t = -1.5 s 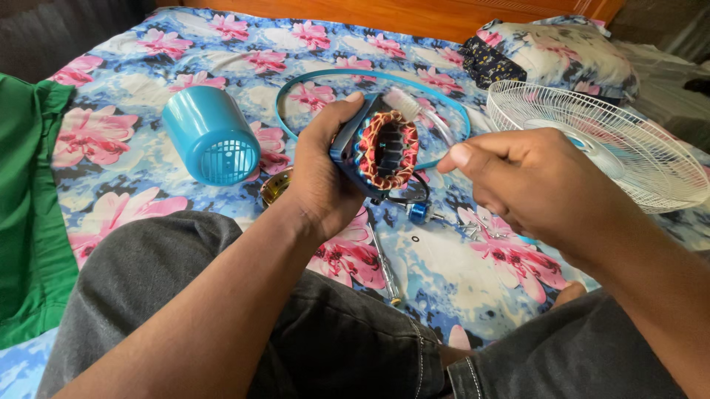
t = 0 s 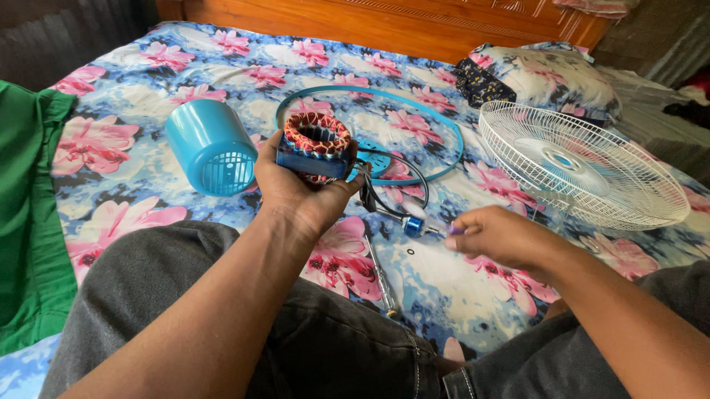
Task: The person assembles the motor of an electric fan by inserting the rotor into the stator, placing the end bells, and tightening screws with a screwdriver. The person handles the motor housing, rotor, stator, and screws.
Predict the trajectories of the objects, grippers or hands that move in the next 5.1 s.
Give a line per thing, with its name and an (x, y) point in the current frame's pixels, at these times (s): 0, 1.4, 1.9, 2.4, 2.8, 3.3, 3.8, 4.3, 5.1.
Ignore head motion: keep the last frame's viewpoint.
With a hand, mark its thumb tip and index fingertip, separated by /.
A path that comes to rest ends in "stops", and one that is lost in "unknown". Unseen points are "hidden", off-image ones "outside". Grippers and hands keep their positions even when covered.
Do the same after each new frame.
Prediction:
copper-wound stator with blue core and black cable: (316, 147) (364, 175) (374, 219) (391, 212) (424, 211) (454, 198) (461, 189) (454, 188) (383, 249)
clear and purple toothbrush: (453, 229) (462, 291) stops
left hand: (279, 134)/(314, 115) (313, 155)/(378, 171) (328, 206)/(386, 214) (359, 184)/(410, 204) (395, 185)/(438, 229) (454, 184)/(475, 222) (462, 182)/(469, 212) (449, 179)/(466, 206) (389, 237)/(379, 249)
right hand: (447, 246)/(449, 244) (459, 192)/(442, 198) (444, 196)/(441, 204) (456, 187)/(426, 198) (466, 183)/(425, 202) (468, 182)/(447, 197) (477, 169)/(447, 176) (479, 171)/(460, 175) (401, 228)/(405, 221)

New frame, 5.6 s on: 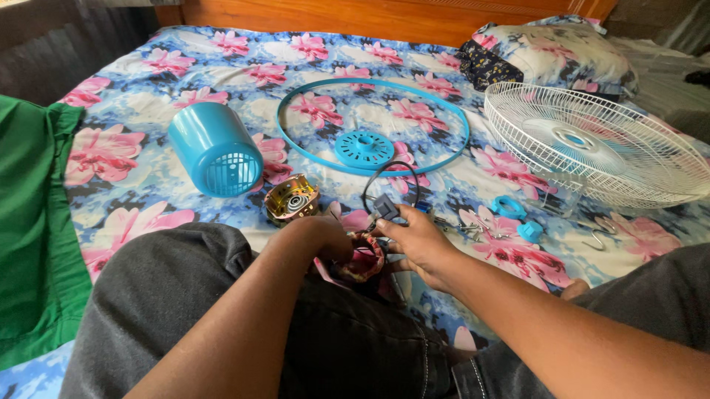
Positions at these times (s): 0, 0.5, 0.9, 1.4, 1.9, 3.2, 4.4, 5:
clear and purple toothbrush: (469, 280) (469, 280) (469, 280) (430, 280) (410, 245) (392, 255) (412, 237) (407, 225)
left hand: (350, 256)/(336, 220) (376, 209)/(361, 181) (358, 199)/(356, 209) (339, 211)/(351, 213) (344, 213)/(362, 216) (362, 198)/(365, 215) (384, 216)/(372, 212) (377, 216)/(367, 207)
right hand: (381, 223)/(376, 221) (387, 211)/(385, 213) (419, 219)/(417, 219) (440, 293)/(434, 278) (397, 221)/(393, 215) (388, 234)/(384, 217) (408, 225)/(403, 206) (398, 226)/(393, 210)

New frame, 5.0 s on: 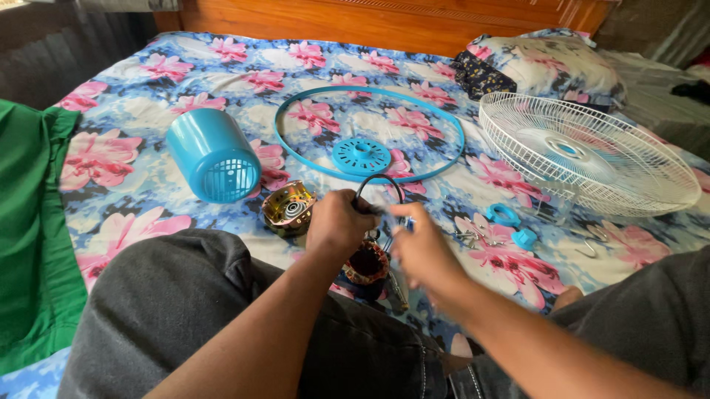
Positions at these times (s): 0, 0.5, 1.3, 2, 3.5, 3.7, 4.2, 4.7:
copper-wound stator with blue core and black cable: (364, 269) (364, 269) (362, 267) (372, 280) (377, 277) (375, 235) (389, 223) (384, 226)
clear and purple toothbrush: (406, 231) (424, 241) (449, 277) (441, 301) stops
left hand: (376, 222)/(366, 213) (355, 208)/(356, 217) (349, 243)/(350, 244) (388, 256)/(387, 252) (371, 276)/(373, 248) (367, 250)/(380, 218) (388, 244)/(400, 199) (386, 223)/(387, 190)
right hand: (397, 231)/(392, 215) (412, 226)/(407, 228) (431, 252)/(429, 252) (411, 229)/(410, 238) (432, 229)/(427, 225) (469, 201)/(468, 191) (425, 182)/(433, 164) (445, 190)/(428, 184)

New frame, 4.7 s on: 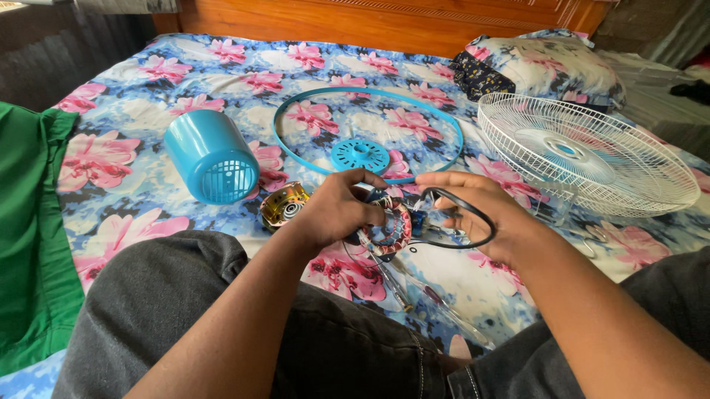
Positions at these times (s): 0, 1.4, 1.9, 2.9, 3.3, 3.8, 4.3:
copper-wound stator with blue core and black cable: (383, 225) (386, 242) (382, 232) (346, 220) (353, 253) (346, 252) (346, 252)
brass motor end bell: (285, 206) (285, 206) (285, 206) (285, 206) (285, 206) (285, 206) (278, 186)
left hand: (385, 222)/(386, 189) (399, 232)/(397, 208) (384, 219)/(378, 202) (345, 210)/(341, 206) (365, 232)/(350, 238) (284, 172)/(282, 169) (269, 190)/(270, 185)
right hand: (443, 190)/(427, 184) (438, 201)/(419, 210) (445, 198)/(430, 202) (406, 235)/(423, 210) (407, 235)/(426, 215) stops

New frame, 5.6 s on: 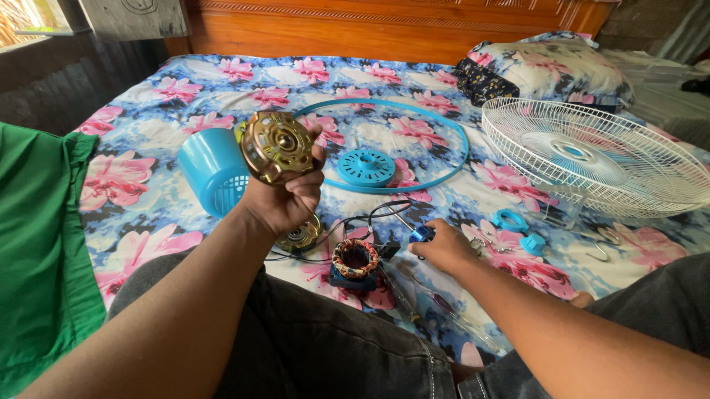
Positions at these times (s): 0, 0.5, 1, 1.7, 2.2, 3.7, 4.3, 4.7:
brass motor end bell: (276, 145) (250, 158) (299, 166) (377, 188) (403, 179) (448, 170) (416, 181) (415, 178)
brass motor end bell: (298, 234) (298, 234) (298, 234) (298, 234) (306, 229) (361, 214) (355, 197) (346, 182)
left hand: (290, 137)/(315, 132) (241, 167)/(241, 169) (282, 159)/(286, 171) (349, 183)/(347, 196) (306, 232)/(291, 211) (361, 216)/(364, 213) (335, 165)/(356, 177) (327, 159)/(342, 168)
right hand: (411, 249)/(429, 227) (409, 250)/(426, 228) (417, 233)/(439, 209) (395, 195)/(372, 180) (389, 213)/(415, 151) (440, 172)/(465, 164) (405, 203)/(434, 157) (409, 206)/(432, 152)

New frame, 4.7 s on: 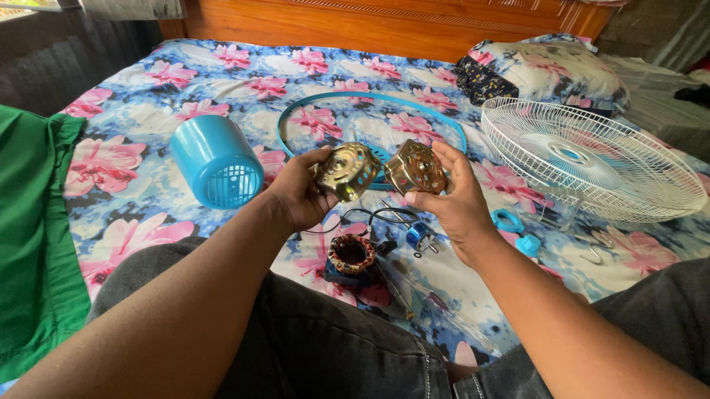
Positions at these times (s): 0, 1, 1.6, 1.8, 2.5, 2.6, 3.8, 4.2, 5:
brass motor end bell: (416, 170) (432, 175) (414, 197) (414, 203) stops
left hand: (325, 147)/(341, 157) (324, 142)/(340, 157) (336, 143)/(350, 161) (338, 142)/(351, 160) (337, 135)/(355, 152) (338, 134)/(356, 152) (337, 137)/(357, 150) stops
right hand: (409, 197)/(433, 144) (458, 156)/(419, 155) (433, 174)/(430, 156) (432, 176)/(426, 157) (433, 180)/(425, 155) (432, 181)/(425, 154) (442, 171)/(438, 152) stops

